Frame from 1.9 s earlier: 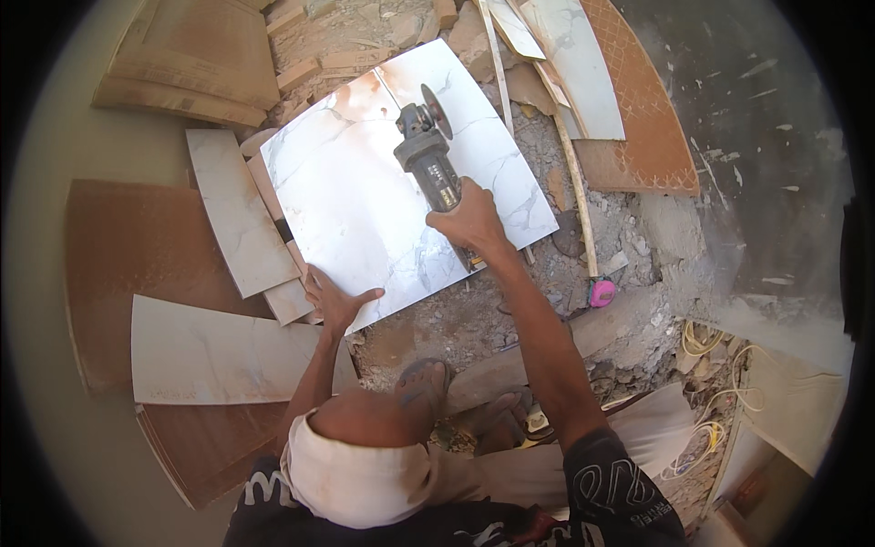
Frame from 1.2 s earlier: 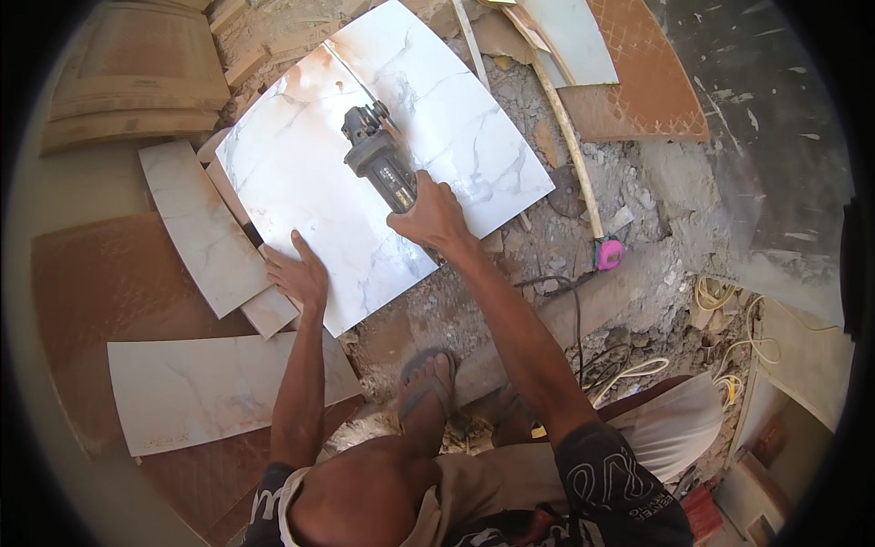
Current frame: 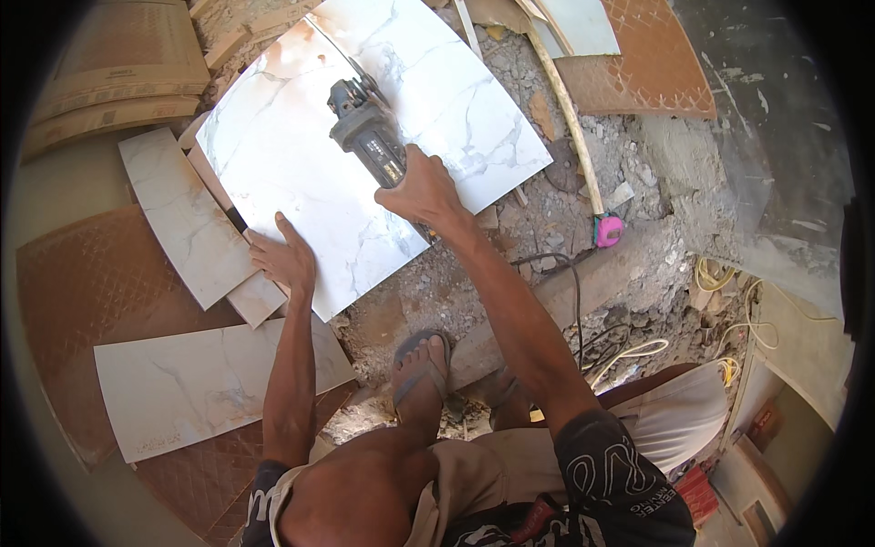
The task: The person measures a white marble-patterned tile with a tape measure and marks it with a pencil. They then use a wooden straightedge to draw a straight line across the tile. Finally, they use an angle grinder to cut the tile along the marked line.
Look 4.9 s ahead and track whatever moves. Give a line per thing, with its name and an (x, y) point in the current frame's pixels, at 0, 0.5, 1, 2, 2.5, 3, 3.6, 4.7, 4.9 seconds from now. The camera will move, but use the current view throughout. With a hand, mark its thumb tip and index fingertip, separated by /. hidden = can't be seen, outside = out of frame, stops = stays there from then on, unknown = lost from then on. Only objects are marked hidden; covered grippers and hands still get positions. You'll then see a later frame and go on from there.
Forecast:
grey angle grinder: (366, 135) (367, 136) (366, 134) (367, 136) (368, 139) (373, 142) (379, 151) (374, 143) (375, 144)
right hand: (389, 193)/(407, 169) (389, 193)/(408, 168) (388, 194)/(408, 170) (389, 194)/(409, 172) (392, 197)/(410, 178) (394, 202)/(413, 178) (401, 210)/(419, 188) (394, 201)/(413, 178) (395, 202)/(415, 178)

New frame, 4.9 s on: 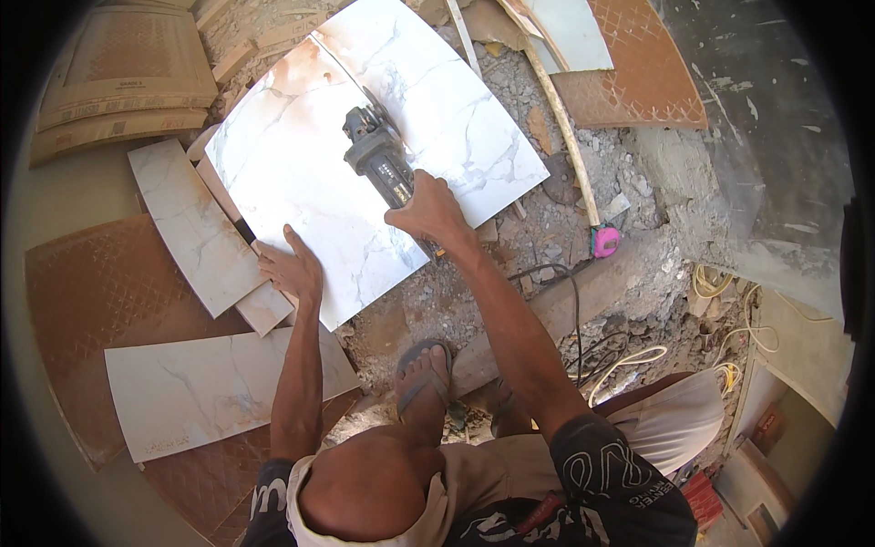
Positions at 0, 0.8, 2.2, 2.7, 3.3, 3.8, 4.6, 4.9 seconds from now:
grey angle grinder: (379, 160) (386, 169) (394, 180) (397, 185) (402, 192) (404, 194) (410, 204) (413, 203)
right hand: (399, 216)/(417, 192) (404, 226)/(424, 203) (414, 238)/(432, 214) (418, 242)/(434, 218) (422, 249)/(441, 225) (423, 248)/(442, 226) (430, 257)/(448, 234) (433, 259)/(451, 237)

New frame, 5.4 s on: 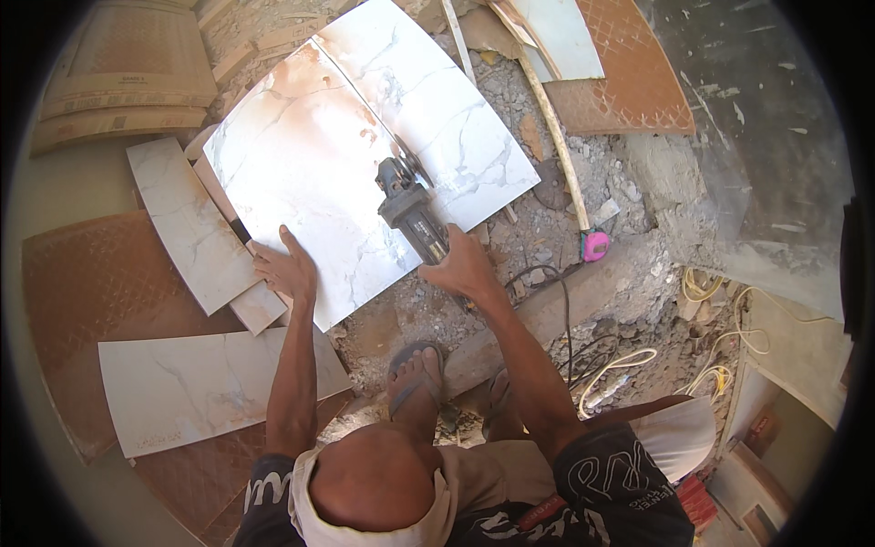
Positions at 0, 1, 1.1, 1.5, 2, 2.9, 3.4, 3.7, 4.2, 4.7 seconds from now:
grey angle grinder: (410, 212) (424, 231) (426, 233) (444, 212) (494, 135) (417, 223) stops
right hand: (428, 266)/(447, 243) (438, 284)/(456, 258) (440, 286)/(457, 260) (447, 280)/(464, 248) (500, 223)/(507, 175) (437, 282)/(453, 253) (433, 279)/(449, 245) (436, 280)/(452, 255) stops

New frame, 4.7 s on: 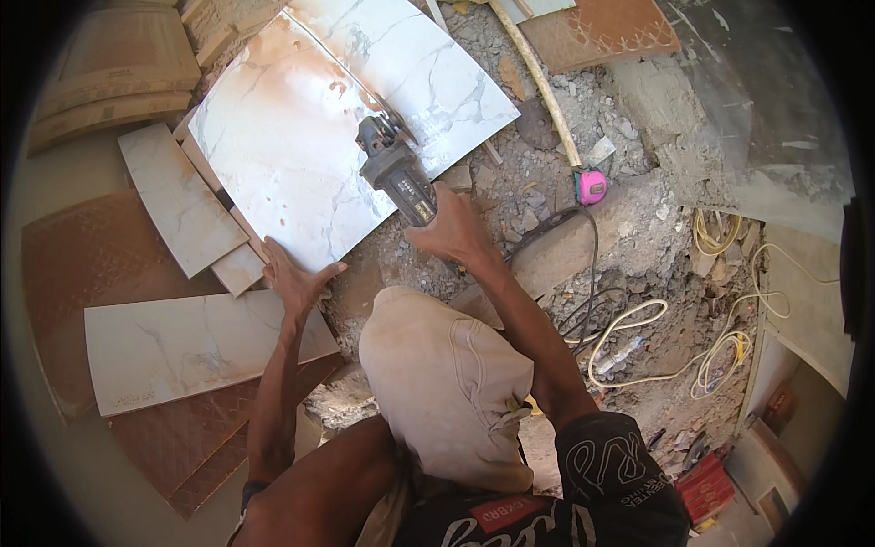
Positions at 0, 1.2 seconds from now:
grey angle grinder: (394, 170) (410, 188)
right hand: (417, 229)/(435, 202) (432, 246)/(453, 222)

